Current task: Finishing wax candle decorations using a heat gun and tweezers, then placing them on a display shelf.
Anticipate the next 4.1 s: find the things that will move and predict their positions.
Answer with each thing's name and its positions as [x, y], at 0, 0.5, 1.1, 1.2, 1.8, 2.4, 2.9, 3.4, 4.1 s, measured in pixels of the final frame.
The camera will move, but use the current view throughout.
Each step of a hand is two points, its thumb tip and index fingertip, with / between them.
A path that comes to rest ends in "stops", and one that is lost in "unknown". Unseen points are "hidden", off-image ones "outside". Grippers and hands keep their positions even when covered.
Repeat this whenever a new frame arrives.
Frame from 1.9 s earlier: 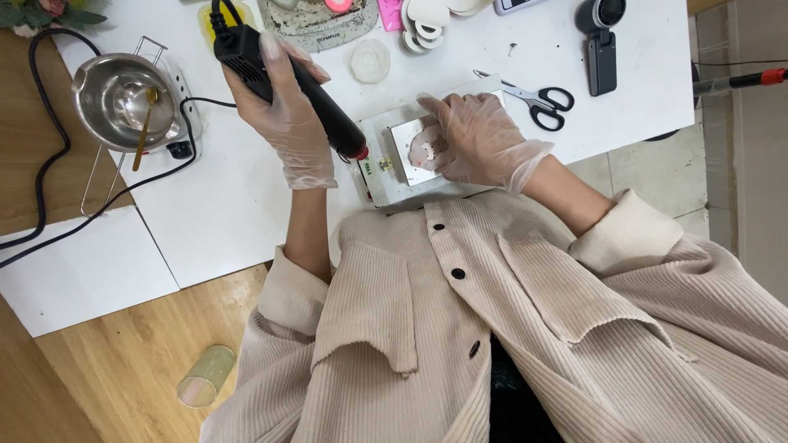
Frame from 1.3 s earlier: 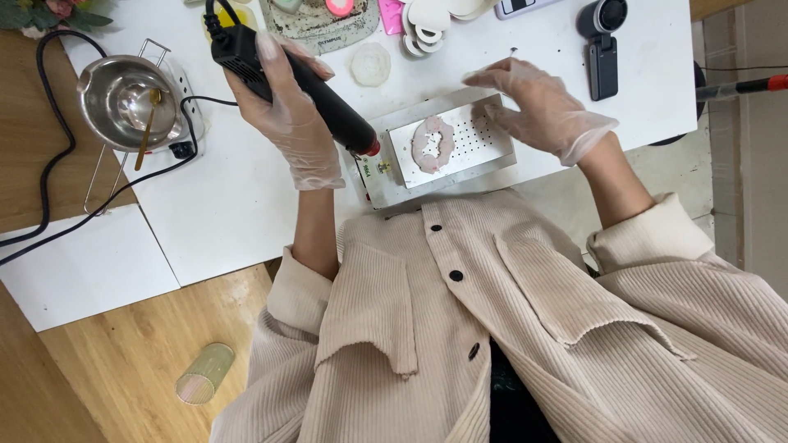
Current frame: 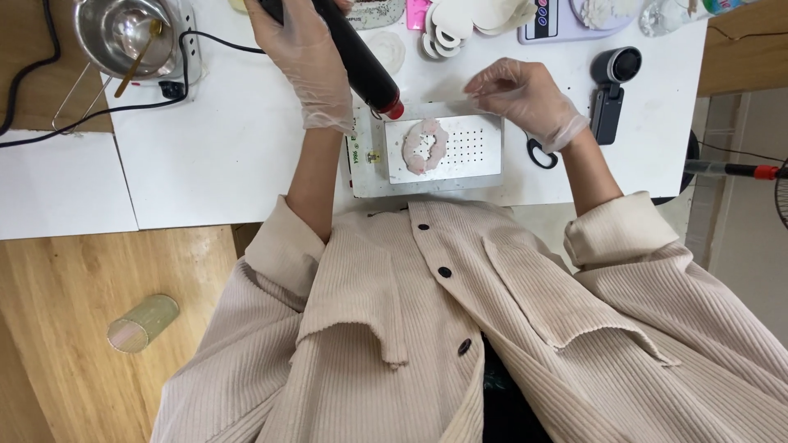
black heat gun with red nozzle: [345, 47] [338, 51] [337, 57] [337, 56] [339, 54] [343, 53] [347, 51] [350, 47] [327, 57]
small pale wax blossom: [474, 101] [431, 121] [442, 107] [438, 106] [423, 119] [425, 114] [426, 118] [427, 120] hidden
left hand: outside outside outside outside outside outside outside/[316, 1] outside outside
right hand: [476, 104]/[474, 90] [448, 127]/[426, 121] [441, 110]/[442, 95] [441, 108]/[439, 95] [429, 118]/[426, 110] [431, 111]/[427, 101] [431, 118]/[425, 107] [432, 119]/[424, 107] [434, 118]/[424, 100]

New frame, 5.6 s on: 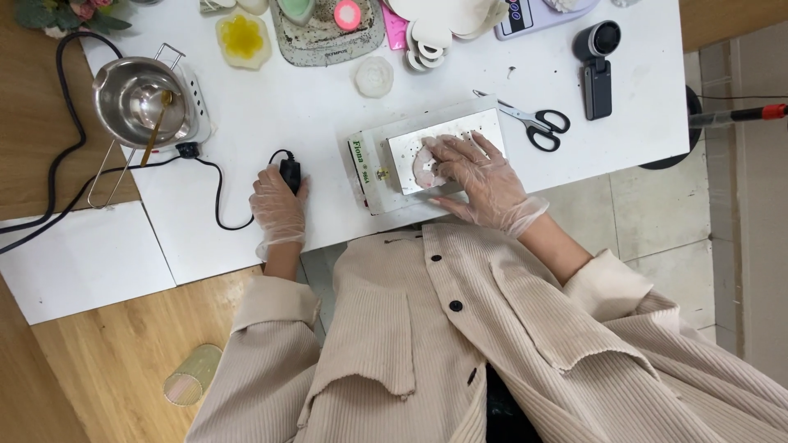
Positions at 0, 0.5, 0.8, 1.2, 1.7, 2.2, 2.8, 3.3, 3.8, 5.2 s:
black heat gun with red nozzle: [287, 194] [285, 196] [285, 200] [269, 209] [269, 209] [269, 209] [269, 209] [269, 209] [269, 209] hidden
pale pink wax flower wreath: [430, 166] [430, 166] [430, 166] [422, 167] [414, 180] [404, 193] [354, 36] outside outside outside
left hand: [309, 181]/[275, 174] [303, 180]/[266, 173] [305, 174]/[272, 173] [335, 175]/[353, 190] [370, 180]/[415, 195] [377, 186]/[405, 184] [302, 32]/outside unknown
right hand: [434, 202]/[442, 172] [436, 198]/[438, 170] [434, 198]/[441, 172] [431, 201]/[429, 122] [425, 207]/[416, 131] [424, 213]/[412, 147] [461, 136]/[507, 34] [493, 108]/[547, 40] [593, 59]/[623, 9] outside

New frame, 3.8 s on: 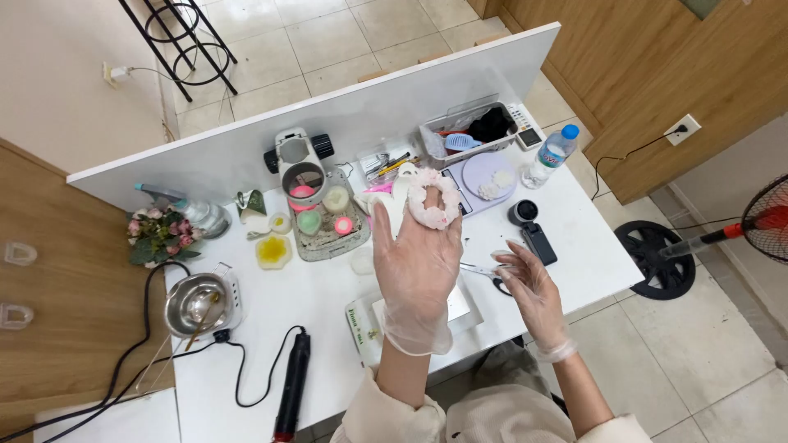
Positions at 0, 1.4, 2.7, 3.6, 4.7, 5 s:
pale pink wax flower wreath: [433, 199] [696, 70] outside outside outside outside
left hand: [377, 205]/[423, 172] [654, 67]/[683, 49] outside outside outside outside
right hand: [502, 275]/[509, 244] [673, 204]/[663, 192] outside outside outside outside

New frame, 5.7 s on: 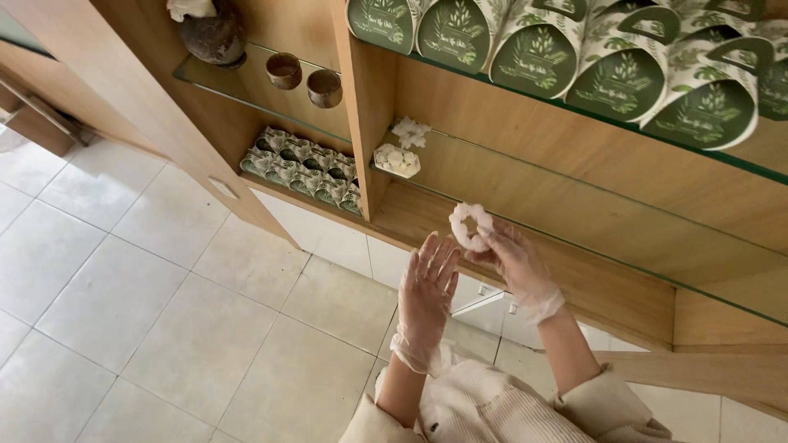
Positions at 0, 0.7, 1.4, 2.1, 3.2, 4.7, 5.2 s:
pale pink wax flower wreath: [472, 228] [439, 132] [459, 100] [462, 111] [451, 102] hidden hidden
left hand: [412, 254]/[433, 234] [402, 175]/[428, 180] [425, 169]/[447, 185] [416, 167]/[439, 181] [390, 229]/[410, 236] unknown
right hand: [488, 230]/[475, 215] [457, 133]/[451, 131] [456, 129]/[479, 106] [460, 138]/[483, 124] [507, 234]/[513, 235] outside outside

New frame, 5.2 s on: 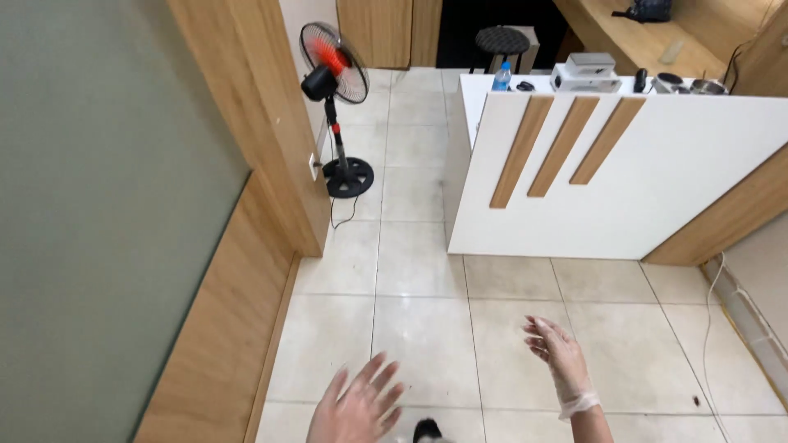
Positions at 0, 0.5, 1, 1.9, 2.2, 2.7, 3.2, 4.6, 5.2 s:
left hand: [346, 367]/[383, 359] [332, 154]/[357, 147] outside/[447, 5] outside outside/[573, 2] [592, 14]/[595, 23] [625, 21]/[618, 29] [704, 54]/[695, 64] [725, 68]/[713, 80]
right hand: [542, 318]/[529, 316] [472, 105]/[465, 115] [480, 43]/[472, 53] [550, 32]/[545, 41] [549, 29]/[545, 40] [564, 35]/[561, 45] [568, 43]/[566, 54] [608, 94]/[603, 106] [577, 113]/[572, 118]

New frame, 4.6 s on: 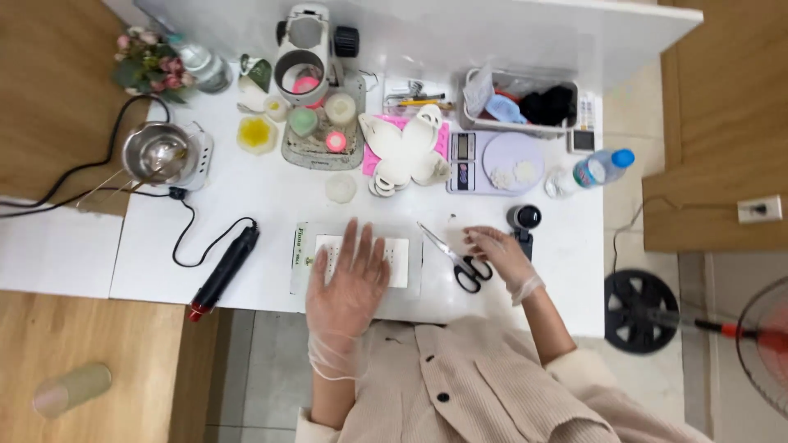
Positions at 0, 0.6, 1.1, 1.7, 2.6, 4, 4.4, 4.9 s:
white wax daisy: [524, 172] [524, 172] [526, 170] [511, 167] [359, 203] [353, 174] [354, 174] [356, 164]
left hand: [322, 250]/[354, 221] [290, 210]/[321, 191] [321, 193]/[352, 181] [356, 207]/[379, 205] [346, 198]/[382, 193] [335, 173]/[368, 175] [336, 174]/[370, 175] [338, 167]/[372, 165]
right hand: [474, 232]/[465, 231] [515, 211]/[527, 198] [529, 183]/[540, 157] [514, 178]/[526, 171] [419, 196]/[423, 173] [464, 84]/[466, 80] [461, 87]/[458, 84] [464, 103]/[462, 104]

